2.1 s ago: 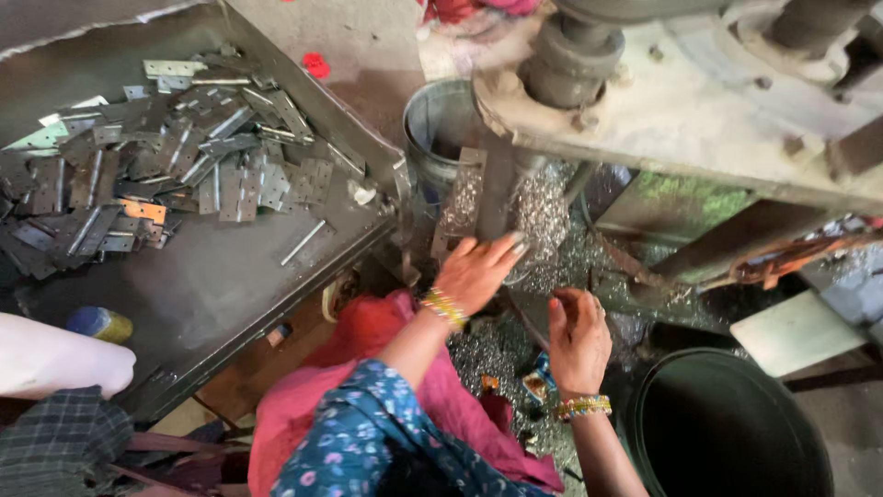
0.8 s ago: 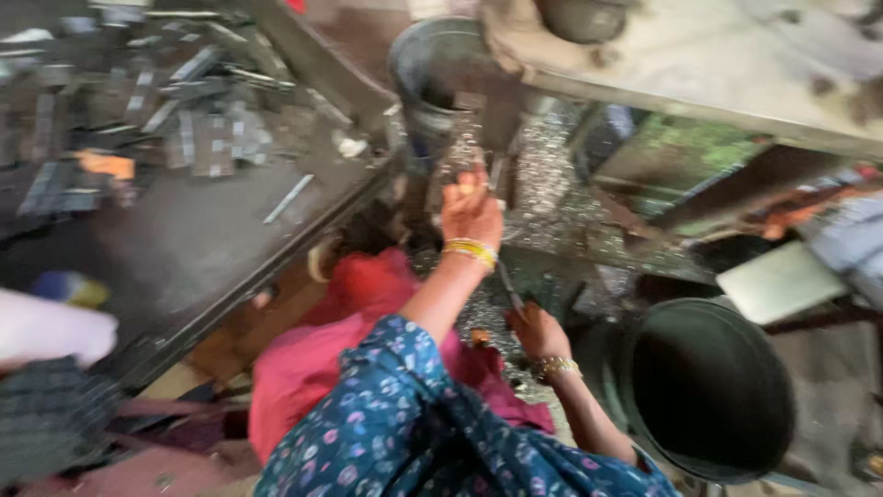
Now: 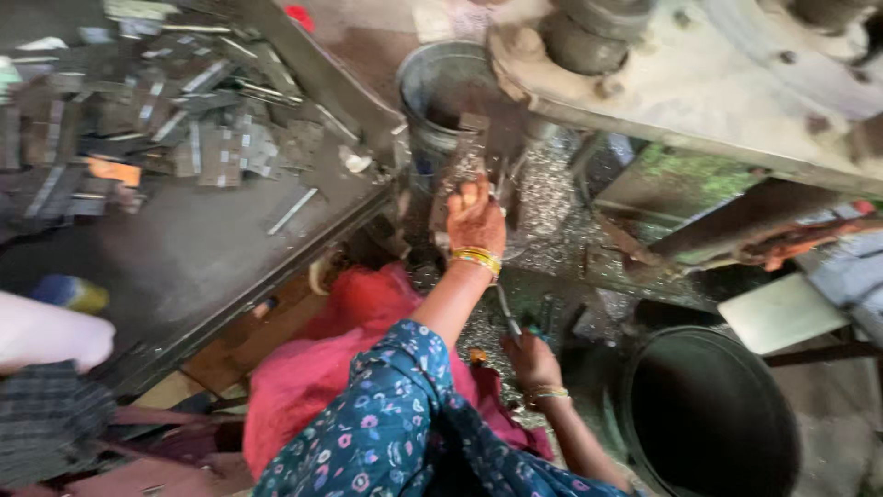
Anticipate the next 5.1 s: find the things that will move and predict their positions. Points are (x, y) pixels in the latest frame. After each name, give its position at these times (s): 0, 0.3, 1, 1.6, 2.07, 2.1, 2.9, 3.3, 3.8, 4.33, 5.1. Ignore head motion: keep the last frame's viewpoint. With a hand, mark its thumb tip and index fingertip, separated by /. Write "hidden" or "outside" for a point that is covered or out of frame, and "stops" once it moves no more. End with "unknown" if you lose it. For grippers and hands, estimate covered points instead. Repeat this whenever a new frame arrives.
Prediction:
bent metal lever handle: (508, 315) (508, 315) (524, 304) (519, 301) (519, 301) (519, 301) (518, 299) (520, 305) (515, 314) (521, 305) (524, 305)
steel hinge: (494, 177) (501, 169) (504, 158) (502, 152) (502, 152) (502, 152) (502, 152) (502, 152) (502, 152) hidden hidden
steel hinge: (292, 211) (292, 211) (292, 211) (305, 204) (294, 209) (296, 209) (438, 214) (495, 213) (496, 192) (503, 167) (495, 157)
left hand: (495, 208)/(488, 201) (495, 195)/(488, 181) (504, 186)/(494, 169) (331, 205)/(315, 200) (305, 221)/(276, 193) (305, 220)/(275, 189) (410, 209)/(414, 188) (508, 239)/(498, 230) (500, 217)/(486, 185) (497, 208)/(492, 187) (501, 191)/(501, 166)
right hand: (508, 336)/(518, 344) (511, 336)/(526, 343) (519, 327)/(536, 333) (551, 309)/(561, 296) (516, 320)/(527, 297) (518, 322)/(530, 298) (526, 328)/(540, 306) (516, 327)/(536, 312) (511, 334)/(530, 339) (515, 335)/(533, 338) (520, 334)/(537, 337)

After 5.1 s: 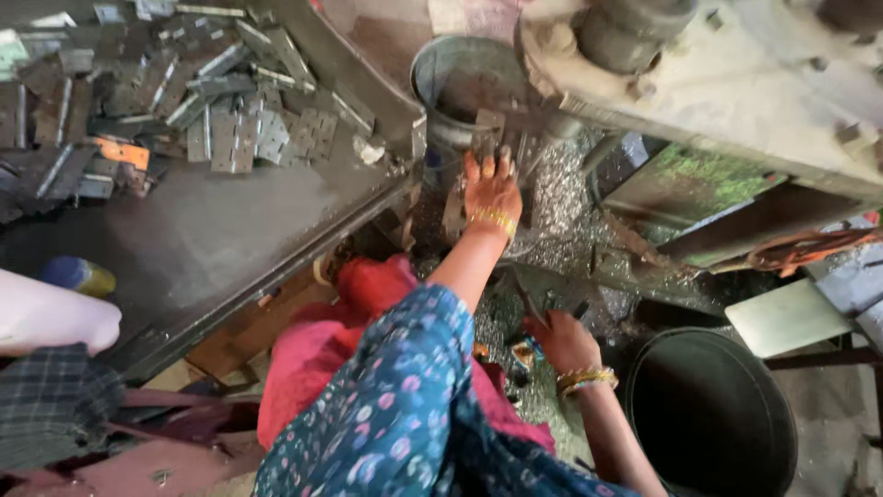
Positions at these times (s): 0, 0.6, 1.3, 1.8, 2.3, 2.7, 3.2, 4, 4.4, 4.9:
bent metal lever handle: (528, 301) (518, 314) (524, 294) (538, 300) (526, 296) (521, 308) (528, 303) (531, 299) (530, 301) (543, 315)
steel hinge: (508, 152) (515, 155) (509, 166) (512, 185) (512, 189) (510, 183) (510, 188) (516, 161) (517, 152) (518, 153)
left hand: (511, 186)/(511, 161) (511, 181)/(507, 159) (521, 203)/(508, 167) (523, 214)/(515, 210) (515, 218)/(501, 206) (523, 211)/(505, 194) (515, 216)/(499, 203) (511, 192)/(504, 184) (513, 186)/(505, 174) (461, 189)/(458, 174)
right hand: (523, 330)/(539, 333) (515, 329)/(530, 341) (544, 301)/(560, 294) (553, 284)/(561, 282) (530, 314)/(545, 309) (525, 330)/(536, 334) (522, 328)/(540, 338) (529, 333)/(542, 337) (531, 331)/(544, 337) (546, 331)/(559, 328)

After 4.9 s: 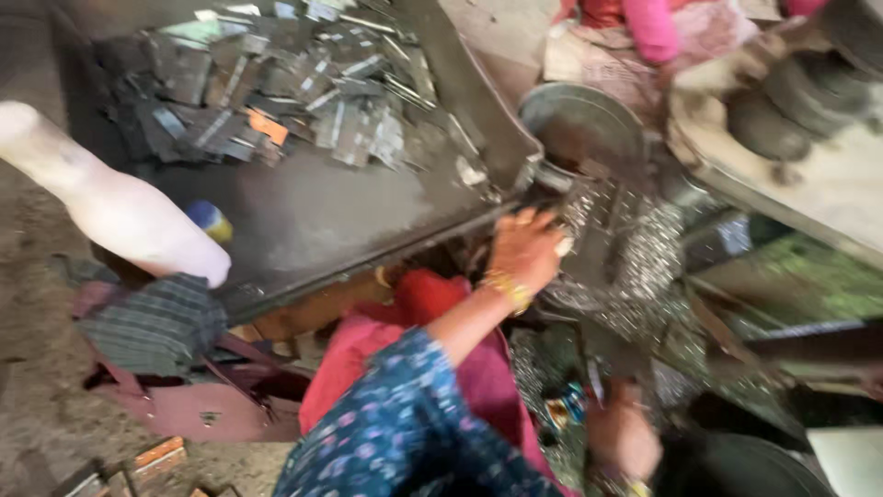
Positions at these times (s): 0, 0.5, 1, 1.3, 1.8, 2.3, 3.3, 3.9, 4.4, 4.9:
bent metal lever handle: (596, 376) (610, 345) (606, 341) (605, 338) (596, 326) (587, 344) (565, 368) (580, 359) (591, 352) (596, 351)
steel hinge: (462, 138) (462, 138) (456, 123) (436, 158) (573, 245) (597, 242) (593, 213) (608, 203) (579, 236) (609, 230)
steel hinge: (425, 144) (413, 160) (404, 179) (398, 191) (388, 213) stops
steel hinge: hidden (388, 151) (369, 209) stops
shiny steel hinge: (388, 141) (373, 148) (343, 217) stops
steel hinge: (353, 135) (348, 154) (311, 228) stops
left hand: (548, 229)/(548, 214) (441, 157)/(424, 132) (474, 167)/(439, 108) (427, 165)/(428, 156) (549, 249)/(555, 221) (587, 274)/(580, 264) (589, 245)/(585, 234) (597, 232)/(593, 219) (579, 270)/(582, 249) (599, 265)/(596, 264)
right hand: (595, 393)/(610, 394) (643, 360)/(653, 368) (636, 358)/(649, 360) (632, 351)/(647, 364) (613, 341)/(633, 350) (578, 369)/(600, 372) (558, 381)/(569, 390) (569, 386)/(580, 399) (616, 355)/(632, 352) (609, 354)/(619, 349)

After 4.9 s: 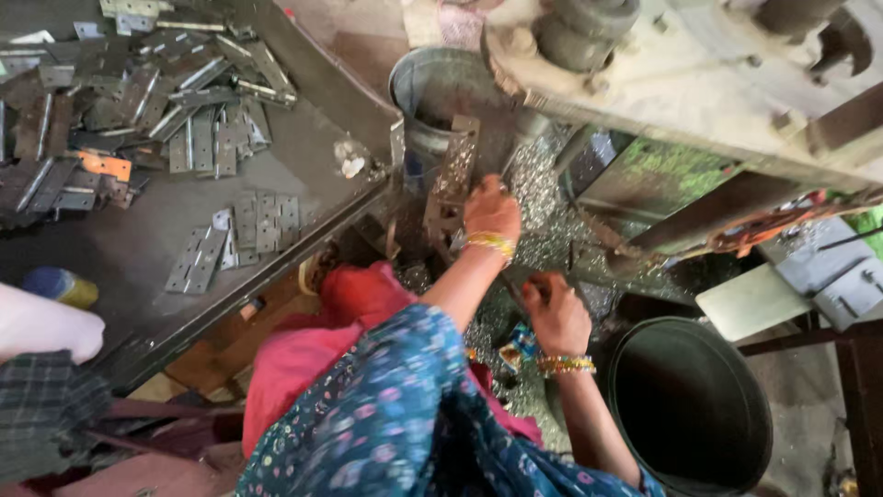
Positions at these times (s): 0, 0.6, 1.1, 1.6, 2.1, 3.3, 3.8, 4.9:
bent metal lever handle: (515, 290) (500, 309) (508, 309) (515, 297) (514, 305) (524, 314) (503, 288) (500, 310)
steel hinge: (494, 177) (482, 191) (487, 177) (493, 158) stops
steel hinge: (277, 221) (277, 221) (277, 221) (277, 221) (277, 221) (259, 227) (470, 197) (482, 199)
left hand: (499, 212)/(497, 212) (491, 213)/(481, 199) (491, 205)/(488, 199) (492, 185)/(483, 165) (493, 178)/(482, 144) (282, 216)/(251, 190) (462, 224)/(460, 208) (484, 215)/(478, 202)
right hand: (526, 288)/(535, 281) (493, 334)/(511, 334) (505, 328)/(520, 335) (517, 330)/(529, 328) (518, 328)/(527, 330) (456, 305)/(463, 278) (504, 303)/(527, 284) (499, 330)/(506, 338)

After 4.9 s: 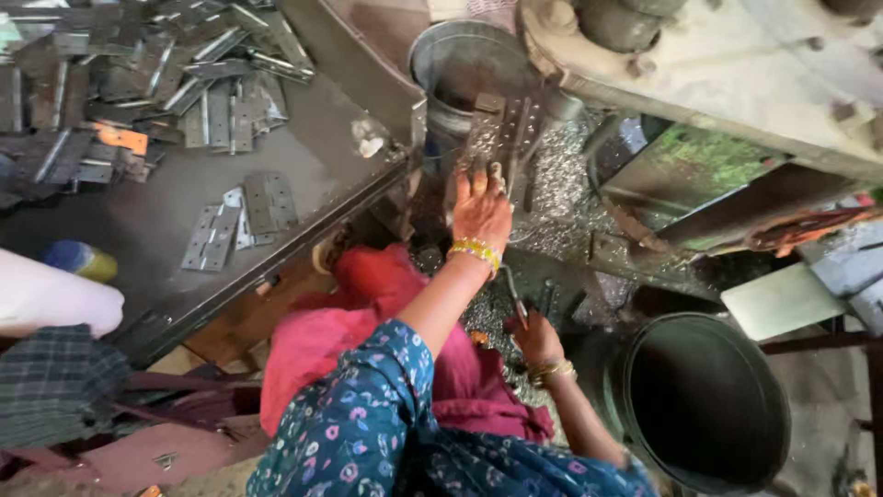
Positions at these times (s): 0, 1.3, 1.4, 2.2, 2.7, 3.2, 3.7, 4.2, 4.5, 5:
bent metal lever handle: (515, 297) (528, 284) (525, 279) (534, 278) (517, 300) (521, 292) (532, 286) (523, 284) (526, 288) (559, 259)
steel hinge: (502, 182) (506, 142) (504, 175) (513, 178) (507, 177) (511, 157) (519, 141) stops
steel hinge: (269, 202) (269, 202) (269, 202) (269, 202) (269, 202) (269, 202) (269, 202) (274, 197) (258, 182) (446, 256)
left hand: (503, 200)/(498, 185) (513, 182)/(508, 163) (522, 212)/(505, 178) (519, 200)/(506, 184) (523, 195)/(500, 166) (508, 191)/(502, 184) (512, 180)/(507, 174) (329, 174)/(322, 169) (277, 187)/(267, 169) (456, 248)/(456, 229)
right hand: (513, 317)/(520, 325) (529, 308)/(548, 316) (524, 303)/(548, 309) (521, 292)/(545, 298) (513, 328)/(525, 325) (518, 322)/(533, 322) (529, 319)/(543, 320) (528, 318)/(545, 321) (525, 315)/(547, 313) (452, 275)/(453, 257)

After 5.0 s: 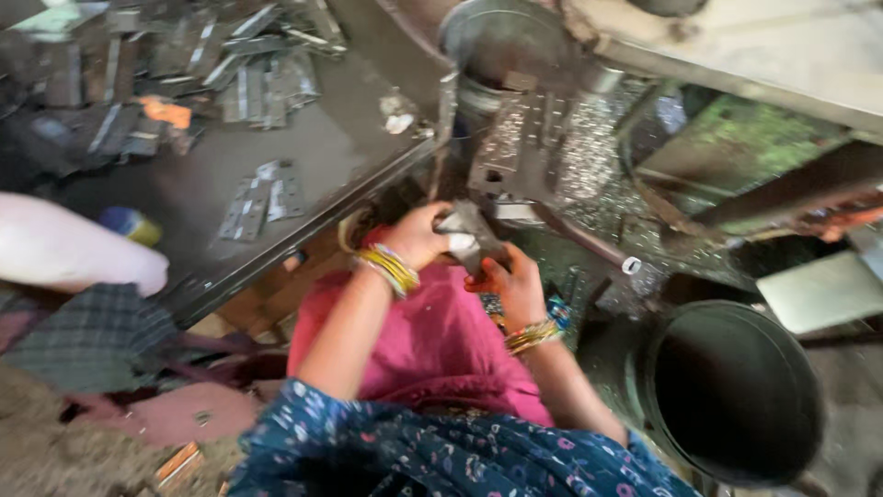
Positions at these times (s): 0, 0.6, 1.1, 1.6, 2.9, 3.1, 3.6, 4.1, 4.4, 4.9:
bent metal lever handle: (586, 242) (552, 254) (548, 262) (540, 276) (539, 279) (551, 268) (557, 272) (557, 259) (540, 284) (550, 270)
steel hinge: (472, 235) (531, 169) (532, 154) (535, 146) (540, 111) (543, 124) (558, 145) (543, 157) (536, 157) (544, 136)
left hand: (482, 227)/(483, 209) (541, 194)/(529, 177) (531, 182)/(526, 167) (535, 183)/(526, 167) (533, 156)/(528, 135) (543, 166)/(536, 143) (566, 175)/(566, 164) (537, 190)/(529, 187) (539, 176)/(534, 169) (538, 162)/(532, 150)
right hand: (478, 254)/(478, 237) (561, 277)/(576, 275) (547, 289)/(565, 297) (535, 313)/(538, 304) (537, 302)/(541, 302) (551, 291)/(570, 300) (548, 280)/(569, 285) (553, 280)/(576, 287) (540, 302)/(547, 306) (551, 299)/(560, 306)

